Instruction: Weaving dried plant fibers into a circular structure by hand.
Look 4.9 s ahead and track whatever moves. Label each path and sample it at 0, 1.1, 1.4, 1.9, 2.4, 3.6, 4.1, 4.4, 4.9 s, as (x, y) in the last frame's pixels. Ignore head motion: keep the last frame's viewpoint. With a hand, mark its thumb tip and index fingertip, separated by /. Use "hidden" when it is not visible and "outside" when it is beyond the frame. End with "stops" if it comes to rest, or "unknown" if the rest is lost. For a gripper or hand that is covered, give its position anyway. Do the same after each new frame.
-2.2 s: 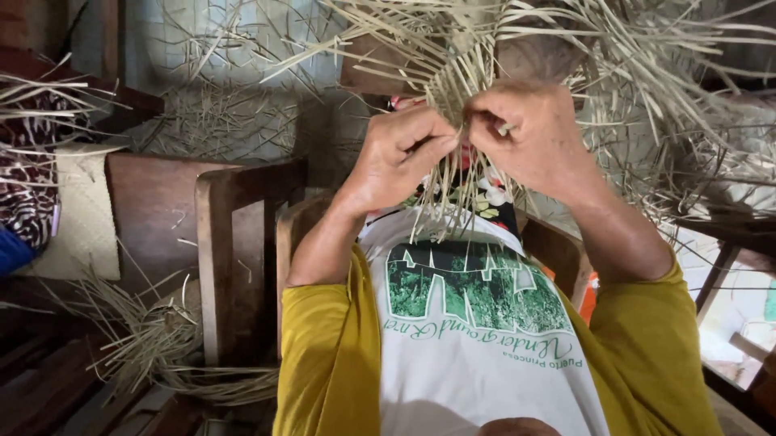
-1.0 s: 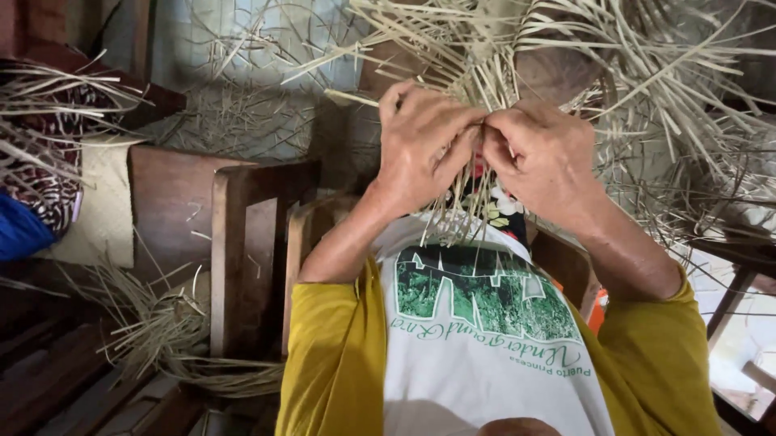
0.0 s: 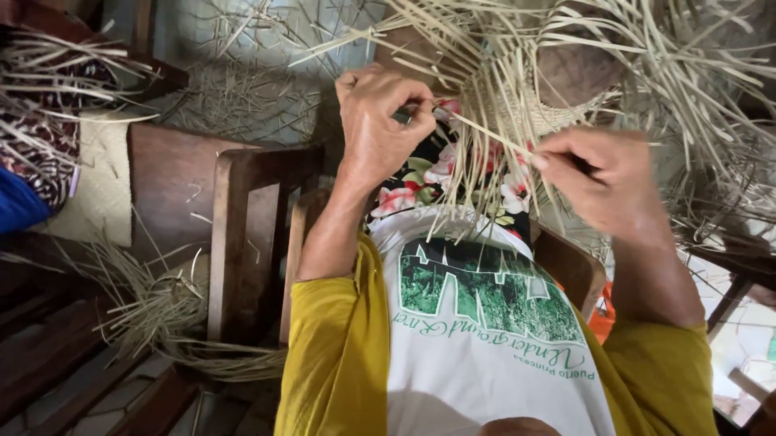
long dried fiber strip: (485, 131) (483, 126) (482, 143) (490, 123) (486, 130) (493, 128) (471, 134) (453, 126) (481, 163)
left hand: (424, 100)/(427, 105) (478, 121)/(472, 122) (396, 56)/(411, 62) (479, 125)/(468, 118) (476, 142)/(470, 153) (478, 146)/(490, 146) (450, 127)/(445, 123) (374, 89)/(377, 92) (214, 56)/(219, 51)
right hand: (538, 159)/(535, 157) (493, 126)/(489, 136) (506, 152)/(500, 158) (508, 129)/(497, 129) (510, 121)/(498, 120) (498, 140)/(489, 148) (501, 145)/(485, 150) (531, 167)/(522, 163) (601, 192)/(585, 181)

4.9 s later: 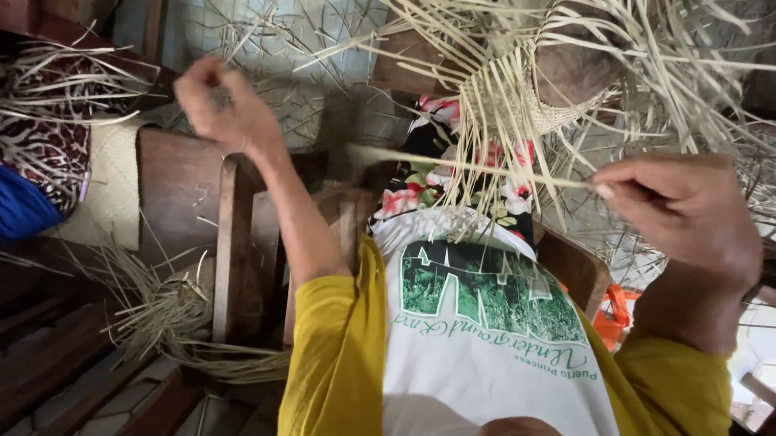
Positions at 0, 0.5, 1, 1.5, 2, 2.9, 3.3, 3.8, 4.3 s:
long dried fiber strip: (479, 167) (496, 138) (491, 141) (487, 135) (456, 142) (389, 106) (386, 106) (391, 119) (360, 118)
left hand: (218, 68)/(223, 63) (485, 143)/(494, 136) (448, 116)/(454, 126) (389, 96)/(394, 105) (431, 136)/(427, 149) (460, 138)/(462, 142) (474, 158)/(470, 144) (475, 154)/(474, 142) (467, 149)/(466, 147)
right hand: (598, 194)/(583, 183) (501, 141)/(501, 146) (524, 158)/(516, 168) (576, 172)/(567, 169) (474, 145)/(474, 126) (486, 160)/(485, 159) (485, 164)/(482, 168) (483, 158)/(485, 158) (491, 164)/(487, 175)

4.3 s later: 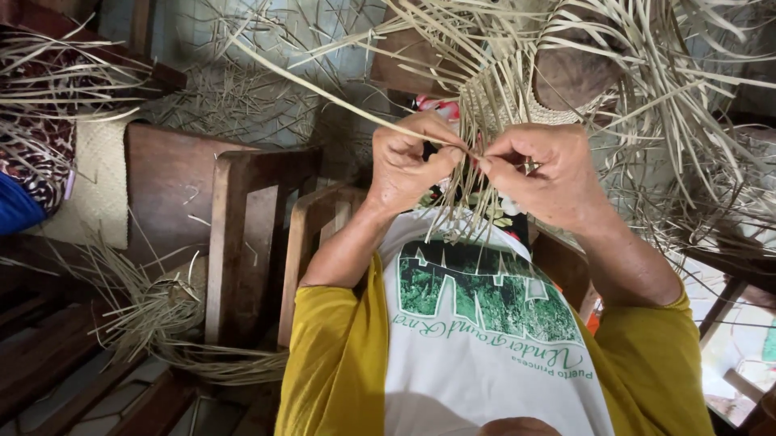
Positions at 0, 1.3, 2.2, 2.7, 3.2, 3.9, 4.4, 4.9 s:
long dried fiber strip: (358, 111) (361, 129) (379, 89) (463, 135) (428, 122) (491, 143) (485, 152) (503, 148)
left hand: (465, 146)/(465, 144) (456, 138)/(455, 132) (464, 154)/(487, 143) (445, 121)/(444, 122) (314, 61)/(320, 61) (495, 143)/(495, 133) (454, 126)/(459, 130) (448, 123)/(483, 128)
right hand: (490, 161)/(485, 172) (494, 168)/(491, 178) (486, 149)/(485, 160) (486, 158)/(484, 168) (518, 185)/(512, 183) (508, 139)/(510, 163) (510, 169)/(508, 187) (522, 156)/(522, 167)

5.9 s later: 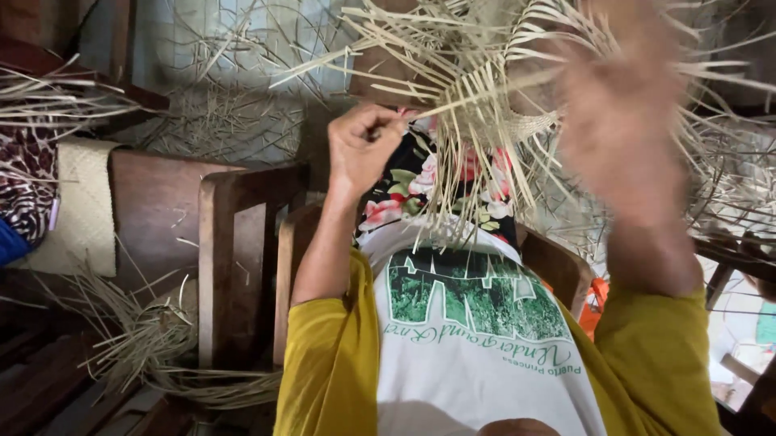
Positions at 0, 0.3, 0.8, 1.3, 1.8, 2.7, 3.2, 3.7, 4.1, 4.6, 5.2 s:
long dried fiber strip: (473, 98) (428, 118) (427, 98) (424, 107) hidden hidden hidden hidden hidden hidden hidden
left hand: (397, 122)/(402, 125) (413, 118)/(413, 117) (389, 101)/(390, 98) (408, 109)/(408, 102) (423, 108)/(419, 111) (437, 104)/(436, 103) (439, 107)/(436, 106) (434, 105)/(436, 107) (438, 101)/(441, 110) stops
right hand: (575, 80)/(559, 34) (442, 120)/(438, 122) (469, 95)/(467, 104) (451, 105)/(445, 112) (445, 102)/(458, 111) unknown

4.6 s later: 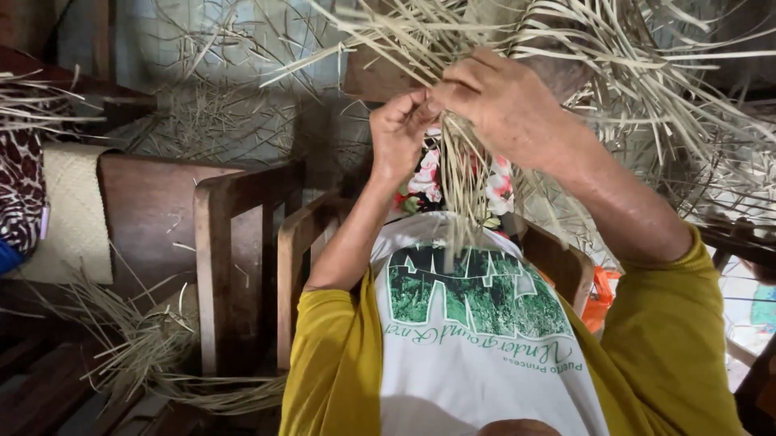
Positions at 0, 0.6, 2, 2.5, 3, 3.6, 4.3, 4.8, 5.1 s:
partly woven round straw piece with loose fiber ends: (509, 68) (508, 68) (519, 65) (514, 66) (510, 76) (507, 82) (508, 78) (505, 78) (502, 83)
left hand: (440, 105)/(441, 105) (439, 104)/(436, 108) (444, 98)/(443, 112) (451, 84)/(430, 127) (455, 92)/(415, 124) (450, 95)/(405, 120) (456, 95)/(415, 129) (458, 96)/(446, 124) (387, 155)/(389, 152)
right hand: (459, 100)/(441, 92) (438, 95)/(437, 89) (436, 89)/(456, 84) (465, 97)/(475, 105) (494, 135)/(487, 128) (525, 192)/(518, 189) (520, 177)/(517, 185) (528, 177)/(528, 188) (508, 276)/(492, 280)

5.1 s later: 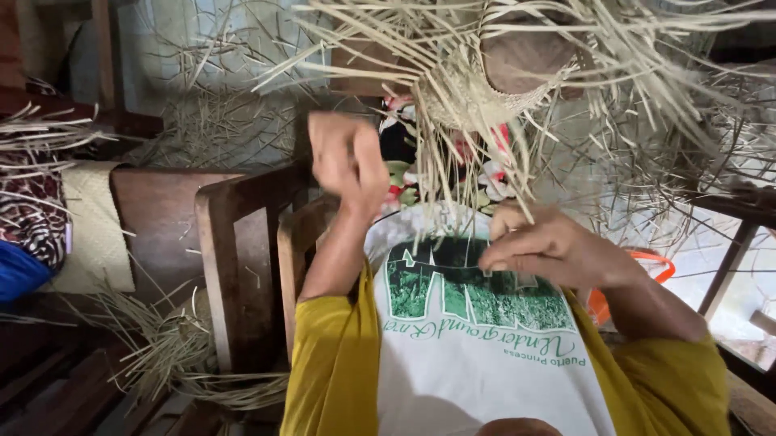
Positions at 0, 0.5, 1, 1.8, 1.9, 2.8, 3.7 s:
partly woven round straw piece with loose fiber ends: (485, 61) (485, 61) (485, 61) (485, 61) (485, 61) (492, 34) (482, 29)
thin dried fiber strip: hidden hidden (344, 154) (357, 129) (357, 135) hidden hidden
left hand: (366, 149)/(369, 146) (453, 248)/(466, 244) (285, 142)/(293, 143) (262, 123)/(269, 129) (284, 136)/(279, 142) (435, 27)/(404, 66) (399, 121)/(456, 77)
right hand: (496, 263)/(480, 267) (456, 246)/(467, 225) (469, 210)/(468, 212) (526, 122)/(527, 136) (522, 118)/(518, 137) (447, 131)/(446, 118) outside/(540, 8)

